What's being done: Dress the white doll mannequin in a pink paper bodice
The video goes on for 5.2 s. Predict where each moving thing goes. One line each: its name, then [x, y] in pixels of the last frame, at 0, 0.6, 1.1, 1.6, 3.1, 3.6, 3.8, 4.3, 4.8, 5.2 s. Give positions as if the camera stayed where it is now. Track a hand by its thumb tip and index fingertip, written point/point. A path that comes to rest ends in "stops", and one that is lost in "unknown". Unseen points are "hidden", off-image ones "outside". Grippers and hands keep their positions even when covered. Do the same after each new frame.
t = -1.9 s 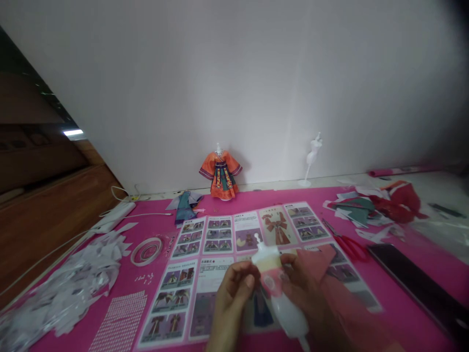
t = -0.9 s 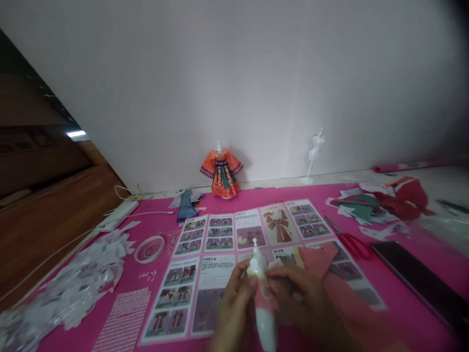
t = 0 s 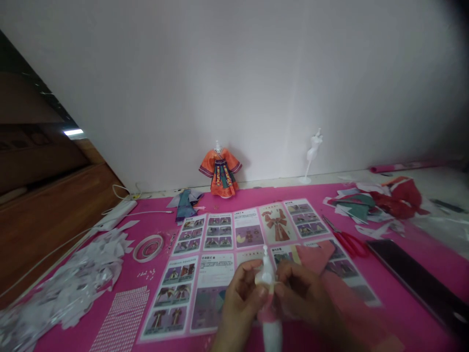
pink paper bodice: [268, 302] [270, 315] [269, 317] [266, 294] [267, 299] [265, 295] [267, 296] [271, 301] stops
left hand: [264, 286]/[262, 267] [269, 309]/[265, 277] [262, 296]/[265, 277] [272, 295]/[261, 277] [266, 288]/[255, 270] [268, 282]/[251, 267] [270, 286]/[253, 268] [275, 301]/[261, 275] [271, 289]/[259, 274] [268, 295]/[262, 272]
right hand: [274, 284]/[283, 295] [282, 305]/[291, 312] [281, 303]/[290, 311] [273, 287]/[284, 297] [272, 290]/[268, 283] [261, 286]/[264, 267] [264, 285]/[266, 271] [274, 292]/[272, 278] [268, 295]/[270, 277] [270, 297]/[271, 276]

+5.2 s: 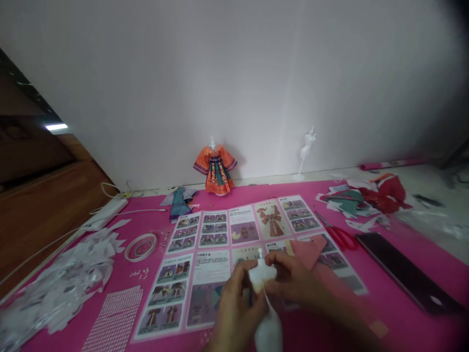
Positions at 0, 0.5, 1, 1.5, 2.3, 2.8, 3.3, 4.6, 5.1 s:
white doll mannequin: [265, 302] [269, 295] [268, 294] [273, 292] [267, 296] stops
pink paper bodice: [264, 295] [266, 289] [266, 286] [273, 285] [262, 284] [267, 291] stops
left hand: [262, 289]/[257, 267] [267, 290]/[253, 255] [271, 282]/[252, 259] [261, 282]/[258, 263] [265, 284]/[259, 274] [270, 293]/[264, 277] [274, 290]/[264, 279] [270, 300]/[263, 279] [271, 303]/[266, 281]
right hand: [264, 290]/[266, 270] [265, 281]/[271, 265] [264, 280]/[270, 266] [267, 273]/[271, 260] [267, 275]/[265, 262] [264, 289]/[275, 269] [267, 291]/[277, 267] [277, 279]/[278, 282] [276, 282]/[275, 285]

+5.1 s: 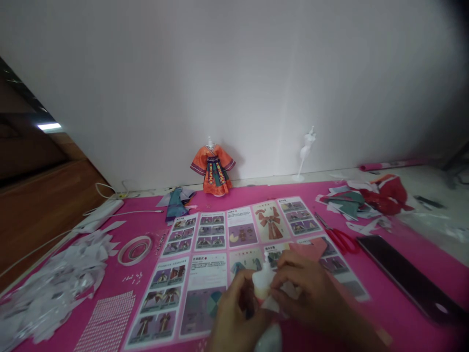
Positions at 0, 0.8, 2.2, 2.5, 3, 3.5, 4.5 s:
white doll mannequin: [267, 307] [260, 303] [259, 301] [259, 300] [262, 303] [265, 307] [265, 309]
pink paper bodice: [265, 299] [260, 292] [258, 288] [259, 290] [262, 294] [265, 302] [265, 305]
left hand: [269, 311]/[264, 289] [270, 297]/[260, 281] [262, 286]/[255, 274] [263, 290]/[256, 274] [270, 294]/[260, 277] [261, 290]/[256, 282] [262, 291]/[258, 284]
right hand: [275, 290]/[274, 293] [272, 286]/[273, 279] [259, 295]/[257, 263] [261, 289]/[264, 282] [260, 288]/[256, 268] [263, 299]/[261, 280] [261, 304]/[260, 281]

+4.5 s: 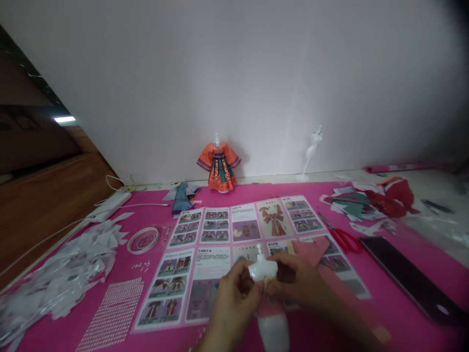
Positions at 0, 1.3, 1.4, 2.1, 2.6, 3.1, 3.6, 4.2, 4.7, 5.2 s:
white doll mannequin: [268, 298] [268, 300] [268, 300] [260, 298] [261, 295] [264, 297] [271, 299] [272, 300] [264, 293] [257, 293]
pink paper bodice: [268, 294] [268, 297] [267, 297] [260, 292] [261, 289] [264, 296] [272, 301] [273, 301] [264, 290] [259, 289]
left hand: [265, 282]/[261, 275] [263, 281]/[257, 281] [264, 284]/[258, 271] [255, 276]/[255, 269] [257, 276]/[255, 266] [260, 283]/[261, 268] [272, 301]/[267, 263] [262, 289]/[256, 274] [258, 275]/[248, 267] [251, 271]/[246, 258]
right hand: [264, 293]/[264, 272] [268, 287]/[273, 285] [268, 288]/[272, 284] [269, 281]/[259, 270] [276, 269]/[270, 272] [264, 287]/[258, 271] [272, 293]/[267, 273] [272, 289]/[272, 264] [273, 273]/[274, 255] [276, 273]/[281, 274]

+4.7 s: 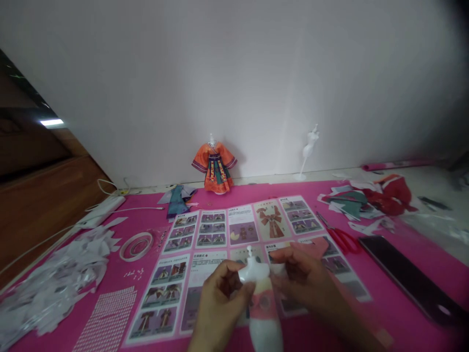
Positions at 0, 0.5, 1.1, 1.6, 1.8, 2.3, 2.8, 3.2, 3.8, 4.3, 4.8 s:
white doll mannequin: [261, 301] [254, 301] [251, 301] [254, 303] [256, 303] [252, 300] [249, 297] [252, 299] [252, 300] [254, 302] [251, 300]
pink paper bodice: [262, 298] [256, 297] [253, 292] [255, 295] [257, 296] [254, 293] [251, 288] [255, 292] stops
left hand: [254, 283]/[244, 274] [247, 278]/[243, 263] [245, 273]/[242, 265] [248, 275]/[245, 266] [251, 277]/[246, 267] [253, 278]/[241, 264] [254, 275]/[240, 263] [253, 280]/[241, 265] [252, 280]/[242, 265] [255, 282]/[244, 268] [252, 280]/[241, 265]
right hand: [270, 280]/[271, 261] [273, 280]/[279, 281] [269, 289]/[269, 287] [259, 287]/[269, 292] [261, 288]/[270, 292] [264, 285]/[266, 287] [273, 283]/[267, 272] [273, 265]/[282, 276] [261, 283]/[274, 290] [258, 285]/[267, 293] [267, 286]/[265, 286]

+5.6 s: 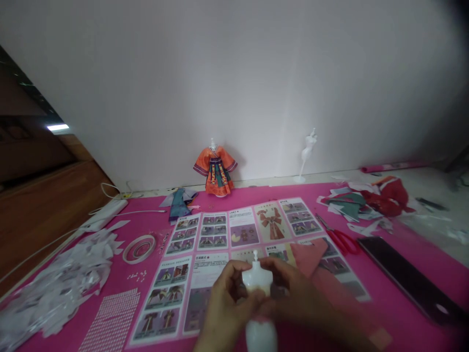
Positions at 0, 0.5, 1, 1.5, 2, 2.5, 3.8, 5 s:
white doll mannequin: [259, 304] [259, 303] [259, 301] [260, 298] [249, 295] [251, 296] [258, 294] [260, 294]
pink paper bodice: [259, 299] [259, 302] [259, 299] [259, 286] [261, 288] [267, 293] [256, 286] [257, 284]
left hand: [263, 291]/[250, 273] [264, 292]/[250, 271] [261, 288]/[248, 256] [272, 300]/[267, 274] [247, 292]/[264, 301] [247, 304]/[256, 313] [260, 287]/[253, 266] [258, 293]/[248, 267]
right hand: [259, 317]/[254, 272] [263, 305]/[258, 272] [262, 302]/[263, 279] [261, 292]/[265, 275] [283, 300]/[281, 276] [285, 295]/[290, 294] [263, 291]/[263, 299] [265, 292]/[258, 298]

